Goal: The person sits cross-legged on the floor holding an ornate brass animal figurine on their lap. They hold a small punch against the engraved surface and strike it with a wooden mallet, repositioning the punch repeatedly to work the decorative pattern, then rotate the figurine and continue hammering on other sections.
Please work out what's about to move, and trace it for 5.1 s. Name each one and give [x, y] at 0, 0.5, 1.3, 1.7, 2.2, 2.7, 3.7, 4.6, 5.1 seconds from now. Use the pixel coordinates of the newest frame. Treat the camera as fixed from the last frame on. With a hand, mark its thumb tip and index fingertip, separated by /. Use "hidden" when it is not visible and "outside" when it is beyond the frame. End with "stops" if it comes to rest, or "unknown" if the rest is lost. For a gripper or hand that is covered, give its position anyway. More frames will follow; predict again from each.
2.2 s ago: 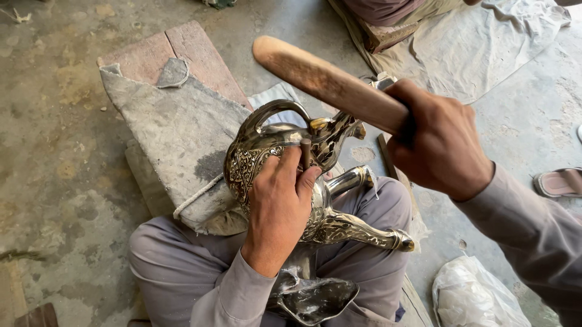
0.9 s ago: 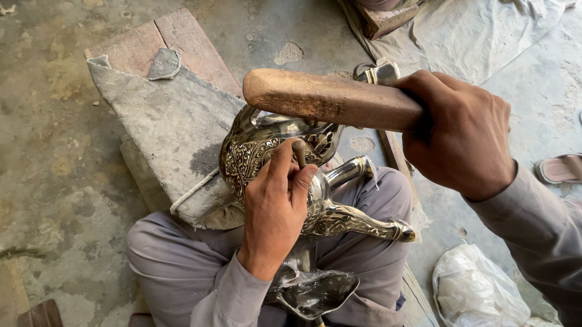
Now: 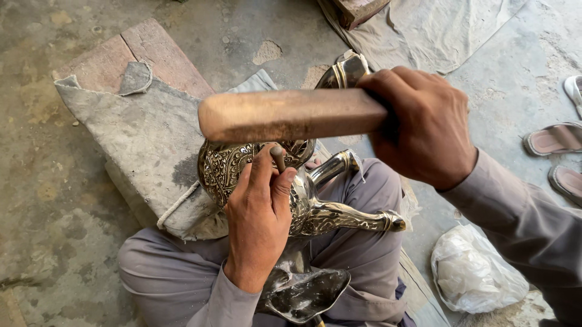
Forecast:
wooden mallet stick: [300, 115] [307, 98] [335, 123] [338, 130] [341, 121] [306, 126] [318, 178] [336, 156] [372, 150]
small metal punch: [278, 160] [280, 155] [311, 152] [312, 156] [311, 154] [288, 175] hidden [304, 186] [311, 191]
left hand: [292, 171]/[277, 146] [296, 168]/[278, 140] [311, 171]/[309, 143] [315, 173]/[310, 144] [314, 174]/[308, 143] [302, 186]/[289, 167] [303, 203]/[297, 183] [314, 200]/[306, 177] [320, 204]/[317, 175]
right hand: [379, 115]/[363, 87] [373, 120]/[363, 94] [378, 148]/[376, 123] [387, 148]/[378, 129] [387, 152]/[379, 129] [388, 149]/[376, 124] [388, 169]/[383, 152] [397, 194]/[407, 169] [391, 216]/[414, 185]

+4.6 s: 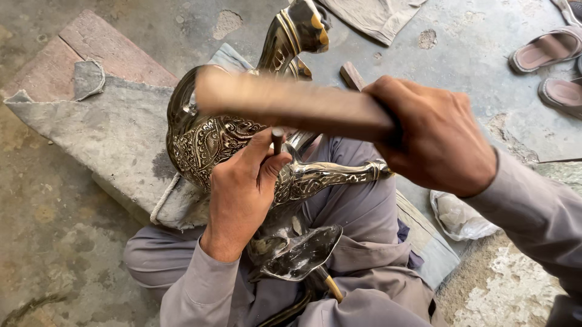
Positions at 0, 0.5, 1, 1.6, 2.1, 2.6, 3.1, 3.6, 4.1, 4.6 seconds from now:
wooden mallet stick: [305, 106] [339, 92] [331, 129] [349, 132] [371, 132] [357, 153] [395, 147] [353, 160] [398, 160] [342, 171]
small metal punch: [277, 143] [285, 146] [292, 149] [309, 150] [314, 159] [320, 166] [326, 168] [328, 175] [329, 180] [327, 188]
left hand: [290, 154]/[278, 133] [297, 158]/[287, 128] [295, 159]/[290, 135] [299, 164]/[305, 146] [309, 174]/[314, 155] [308, 177]/[314, 161] [309, 179]/[320, 166] [314, 186]/[323, 169] [313, 189]/[320, 179] [314, 194]/[323, 178]
right hand: [373, 132]/[377, 103] [371, 154]/[388, 118] [374, 170]/[389, 141] [375, 177]/[395, 154] [376, 189]/[396, 160] [373, 194]/[386, 171] [365, 200]/[383, 183] [358, 204]/[377, 183] [350, 209]/[370, 188] [345, 214]/[364, 191]

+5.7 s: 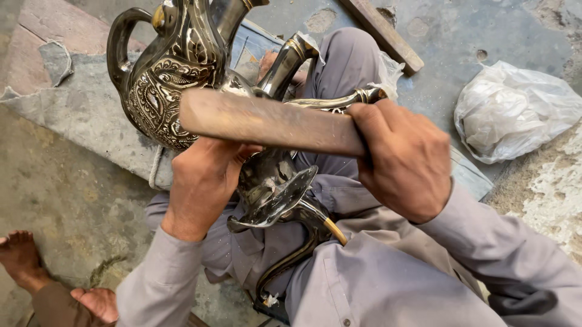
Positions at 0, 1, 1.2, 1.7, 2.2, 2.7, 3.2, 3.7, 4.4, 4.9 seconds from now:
wooden mallet stick: [282, 124] [302, 105] [292, 115] [319, 103] [305, 115] [284, 144] [301, 137] [323, 115] [286, 152] [277, 155]
small metal punch: hidden [249, 141] [252, 141] [261, 142] hidden hidden hidden [273, 152] hidden hidden
left hand: [240, 148]/[248, 134] [247, 147]/[250, 132] [248, 145]/[252, 130] [245, 153]/[259, 130] [250, 153]/[261, 142] [246, 152]/[259, 139] [250, 158]/[259, 143] [245, 157]/[263, 145] [249, 162]/[265, 154] [253, 164]/[267, 153]
right hand: [362, 146]/[355, 116] [358, 144]/[356, 107] [352, 140]/[357, 106] [351, 143]/[352, 113] [348, 134]/[360, 104] [353, 147]/[346, 118] [344, 148]/[344, 119] [336, 147]/[339, 112] [333, 148]/[335, 121] [341, 154]/[335, 125]

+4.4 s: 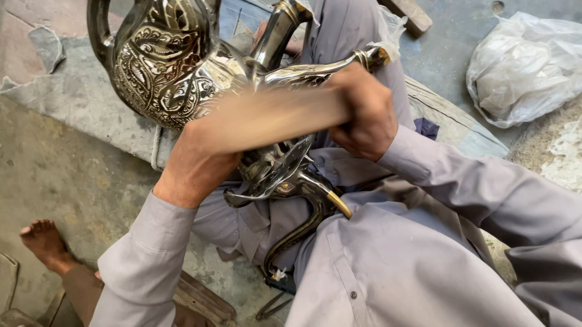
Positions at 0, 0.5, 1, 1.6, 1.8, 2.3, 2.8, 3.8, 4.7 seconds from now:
wooden mallet stick: [282, 118] [274, 124] [276, 141] [295, 129] [332, 94] [334, 69] [307, 87] [288, 133] [341, 1]
small metal punch: hidden hidden hidden hidden [272, 134] [251, 143] [238, 140] hidden [169, 165]
engraved brass animal figurine: [205, 87] [205, 87] [205, 87] [205, 87] [205, 87] [205, 87] [205, 87] [205, 87] [219, 98]
left hand: [245, 132]/[260, 122] [249, 133]/[262, 120] [252, 136]/[268, 116] [242, 141]/[253, 130] [238, 137]/[252, 128] [231, 145]/[246, 132] [227, 144]/[237, 130] [235, 152]/[230, 135] [178, 161]/[174, 156]
right hand: [331, 112]/[331, 79] [341, 119]/[332, 86] [327, 122]/[326, 92] [320, 115]/[334, 80] [326, 115]/[336, 81] [343, 100]/[346, 70] [346, 92]/[352, 72] [334, 96]/[345, 75] [341, 54]/[360, 21]

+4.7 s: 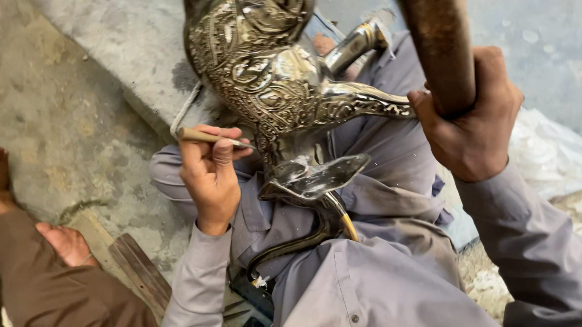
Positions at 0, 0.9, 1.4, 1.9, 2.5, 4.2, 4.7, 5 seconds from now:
wooden mallet stick: [443, 50] [432, 30] [427, 19] [472, 19] [417, 81] hidden [490, 79] [516, 72]
small metal punch: [211, 138] [176, 209] [161, 239] [226, 150] hidden hidden [169, 251] [175, 150]
engraved brass animal figurine: [277, 91] [275, 86] [273, 83] [259, 90] [259, 90] [283, 89] [265, 74] [265, 74]
left hand: [223, 138]/[217, 131] [208, 238]/[200, 227] [174, 221]/[162, 234] [244, 148]/[230, 144] [272, 151]/[257, 142] [216, 264]/[206, 264] [162, 245]/[165, 247] [195, 147]/[165, 140]

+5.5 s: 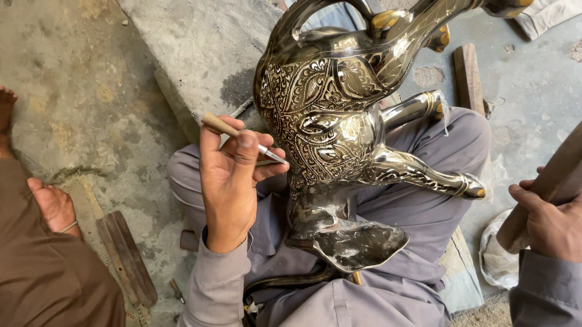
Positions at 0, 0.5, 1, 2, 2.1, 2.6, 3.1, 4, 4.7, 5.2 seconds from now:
wooden mallet stick: [550, 186] outside [268, 166] [224, 148] [281, 133] [258, 130] [258, 110] [301, 83] [498, 52] outside
small metal punch: [244, 138] [264, 132] hidden hidden hidden hidden hidden hidden [342, 89] [380, 91]
left hand: [250, 135]/[240, 121] [292, 126]/[264, 118] [285, 141]/[269, 134] [310, 135]/[297, 126] [313, 135]/[299, 125] [305, 134]/[292, 129] [307, 133]/[294, 124] [308, 121]/[295, 117] [346, 108]/[347, 71] [352, 100]/[385, 72]
right hand: [515, 192]/[541, 181] [545, 127]/[577, 106] [380, 114]/[292, 46] [395, 147]/[320, 59] [398, 144]/[321, 63] [405, 107]/[361, 44] [392, 82]/[306, 4] [411, 81]/[373, 19] [522, 96]/[540, 48] [504, 108]/[529, 70]

